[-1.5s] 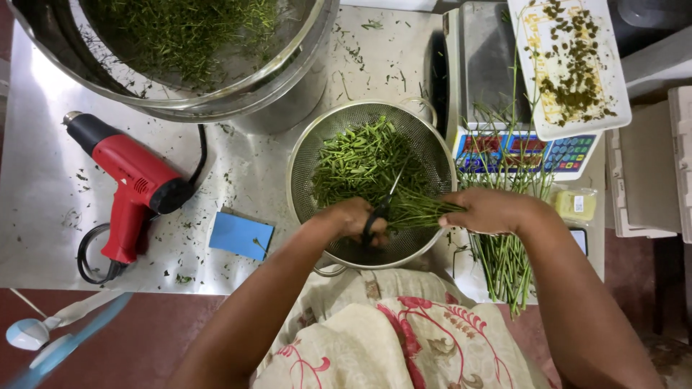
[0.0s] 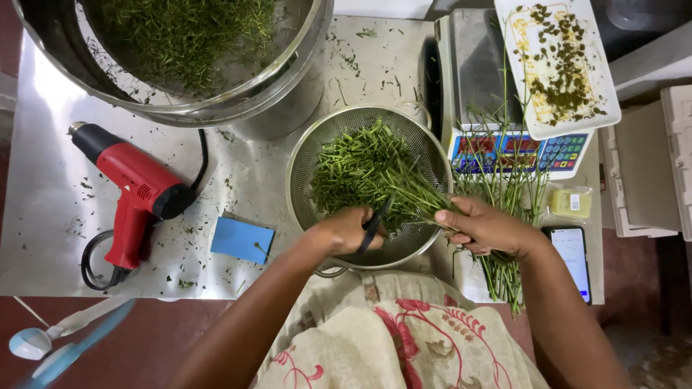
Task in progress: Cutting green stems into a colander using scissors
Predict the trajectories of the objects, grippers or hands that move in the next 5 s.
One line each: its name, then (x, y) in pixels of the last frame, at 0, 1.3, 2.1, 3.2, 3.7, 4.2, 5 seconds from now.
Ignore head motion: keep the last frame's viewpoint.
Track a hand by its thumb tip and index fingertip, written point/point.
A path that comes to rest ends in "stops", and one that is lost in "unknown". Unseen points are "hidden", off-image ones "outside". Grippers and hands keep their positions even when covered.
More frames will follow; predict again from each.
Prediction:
bunch of green stems: (438, 207) (442, 214) (439, 207) (445, 201) (444, 208) (431, 200) (426, 198)
left hand: (386, 244)/(376, 236) (393, 236)/(382, 243) (392, 237)/(387, 246) (393, 245)/(383, 238) (387, 243)/(377, 247) (386, 233)/(380, 241) (386, 228)/(380, 237)
right hand: (442, 215)/(431, 203) (442, 218)/(432, 212) (438, 213)/(426, 198) (438, 203)/(427, 195) (424, 205)/(416, 202) (416, 198)/(418, 205) (416, 204)/(418, 197)

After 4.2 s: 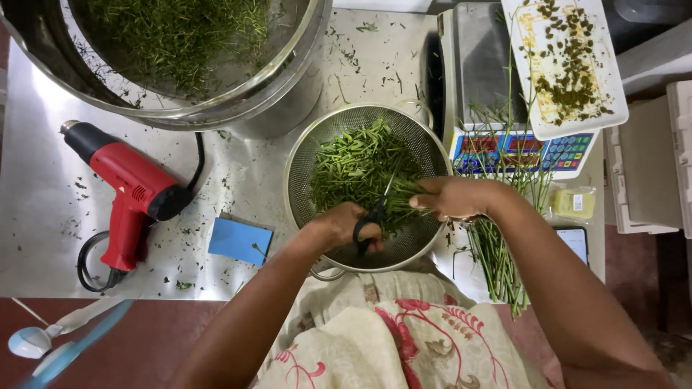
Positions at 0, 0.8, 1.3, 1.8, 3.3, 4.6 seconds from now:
black-handled scissors: (378, 209) (378, 211) (377, 208) (378, 223) (368, 206) (367, 199)
bunch of green stems: (432, 202) (427, 199) (425, 194) (449, 194) (423, 205) (419, 207)
left hand: (386, 236)/(380, 244) (386, 231)/(380, 239) (385, 226)/(377, 236) (381, 256)/(379, 245) (379, 234)/(368, 233) (375, 228)/(365, 232)
right hand: (417, 200)/(419, 207) (417, 206)/(418, 198) (416, 199)/(412, 181) (434, 189)/(424, 182) (393, 196)/(396, 213) (387, 208)/(393, 207)

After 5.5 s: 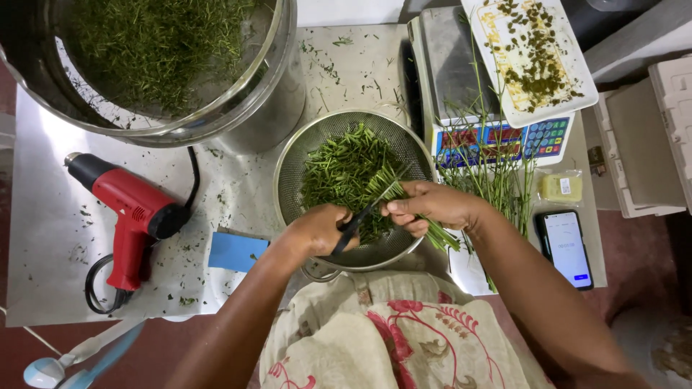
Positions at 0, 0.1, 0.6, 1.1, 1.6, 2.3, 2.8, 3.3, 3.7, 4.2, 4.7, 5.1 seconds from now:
black-handled scissors: (360, 218) (360, 214) (360, 205) (358, 201) (359, 204) (360, 200) (359, 198) (359, 198) (345, 195) (381, 215) (344, 217) (399, 207)
bunch of green stems: (411, 209) (411, 205) (408, 204) (404, 200) (405, 200) (380, 187) (372, 180) (372, 182) (414, 208) (425, 226) (413, 244) (414, 243)
left hand: (361, 244)/(346, 237) (361, 243)/(348, 237) (360, 233)/(348, 229) (359, 223)/(351, 224) (361, 233)/(351, 235) (364, 228)/(359, 235) (368, 222)/(366, 232) (366, 220)/(364, 230) (368, 216)/(363, 217) (419, 266)/(404, 247) (376, 232)/(370, 218) (413, 243)/(400, 218)
right hand: (391, 207)/(378, 206) (388, 204)/(381, 207) (377, 197)/(379, 205) (371, 197)/(378, 205) (368, 200)/(377, 207) (367, 200)/(382, 205) (370, 194)/(384, 190) (379, 190)/(388, 186) (392, 175)/(388, 187) (430, 183)/(418, 198) (437, 198)/(402, 193) (441, 221)/(413, 181)

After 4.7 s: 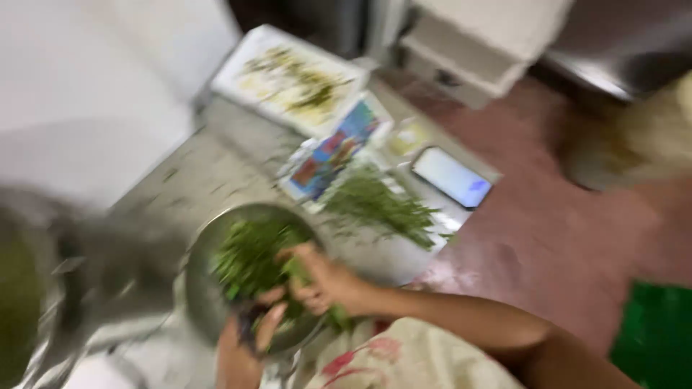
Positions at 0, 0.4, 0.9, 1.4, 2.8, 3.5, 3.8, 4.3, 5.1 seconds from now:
black-handled scissors: (247, 316) (272, 276) (251, 272) (232, 263) (271, 292) (275, 289) (265, 286) (268, 281) (272, 280)
bunch of green stems: (314, 290) (305, 292) (274, 284) (271, 282) (274, 255) (288, 256) (280, 260) (284, 250) (279, 261)
left hand: (280, 304)/(274, 294) (300, 295)/(284, 281) (284, 292)/(272, 278) (270, 273)/(257, 270) (285, 313)/(275, 314) (290, 307)/(280, 311) (275, 298)/(271, 299) (284, 298)/(280, 300) (290, 301)/(287, 303)
right hand: (297, 244)/(278, 258) (301, 265)/(275, 244) (276, 289)/(272, 238) (274, 304)/(269, 293) (280, 260)/(290, 274) (275, 262)/(289, 273) (271, 268)/(281, 277) (267, 259)/(280, 266) (279, 269)/(290, 271)

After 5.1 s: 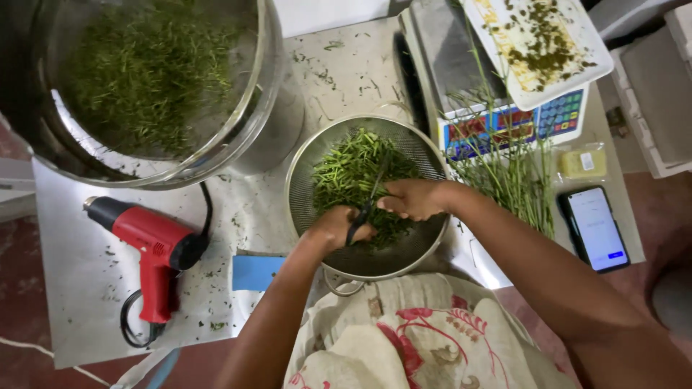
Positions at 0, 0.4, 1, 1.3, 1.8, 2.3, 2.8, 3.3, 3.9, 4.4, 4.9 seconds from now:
black-handled scissors: (368, 205) (364, 211) (364, 201) (350, 178) (373, 168) (359, 166) (361, 164) (356, 161) (376, 218) (371, 218) (372, 209)
bunch of green stems: (387, 194) (392, 196) (399, 198) (404, 199) (396, 212) (389, 214) (395, 221) (384, 201) (402, 187) (392, 193) (389, 184)
left hand: (375, 235)/(366, 233) (374, 235)/(366, 238) (378, 224)/(370, 232) (386, 206)/(371, 201) (400, 200)/(384, 193) (396, 196)/(381, 192) (390, 196)/(375, 195) (389, 188)/(372, 194) (383, 250)/(367, 231) (376, 244)/(361, 240) (377, 234)/(367, 230)
right hand: (384, 202)/(390, 209) (377, 199)/(385, 197) (381, 195)/(385, 183) (417, 166)/(378, 196) (417, 178)/(387, 179) (405, 189)/(398, 165) (402, 180)/(393, 177) (384, 216)/(385, 208) (414, 198)/(406, 201) (401, 204)/(394, 213) (398, 195)/(399, 204)

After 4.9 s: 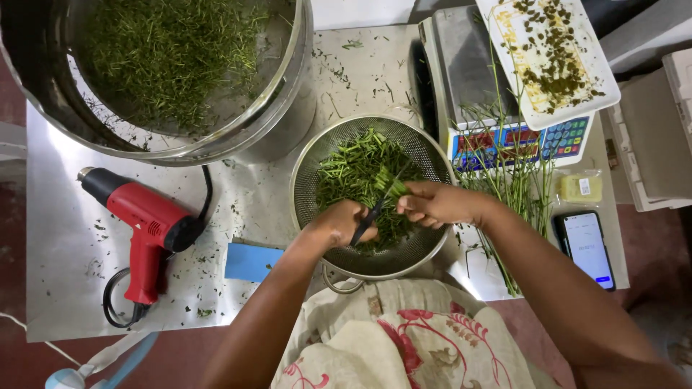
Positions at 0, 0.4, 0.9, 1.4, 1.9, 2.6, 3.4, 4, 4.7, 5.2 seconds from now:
black-handled scissors: (374, 211) (374, 213) (373, 208) (372, 207) (370, 210) (371, 211) (357, 200) (381, 167) (358, 193) (367, 223)
bunch of green stems: (395, 187) (391, 194) (393, 194) hidden hidden hidden (406, 184) (405, 217) (417, 202) (400, 203)
left hand: (376, 235)/(367, 231) (378, 234)/(371, 233) (380, 235)/(368, 235) (379, 236)/(370, 242) (378, 236)/(369, 244) (377, 235)/(372, 242) (371, 225)/(366, 225) (402, 203)/(390, 193) (372, 226)/(355, 217) (342, 245)/(340, 234)
right hand: (402, 199)/(402, 208) (400, 202)/(401, 213) (404, 208)/(402, 205) (395, 205)/(396, 201) (396, 195)/(399, 192) (396, 197)/(395, 190) (411, 201)/(402, 201) (397, 221)/(391, 186) (413, 202)/(401, 201) (399, 219)/(394, 226)

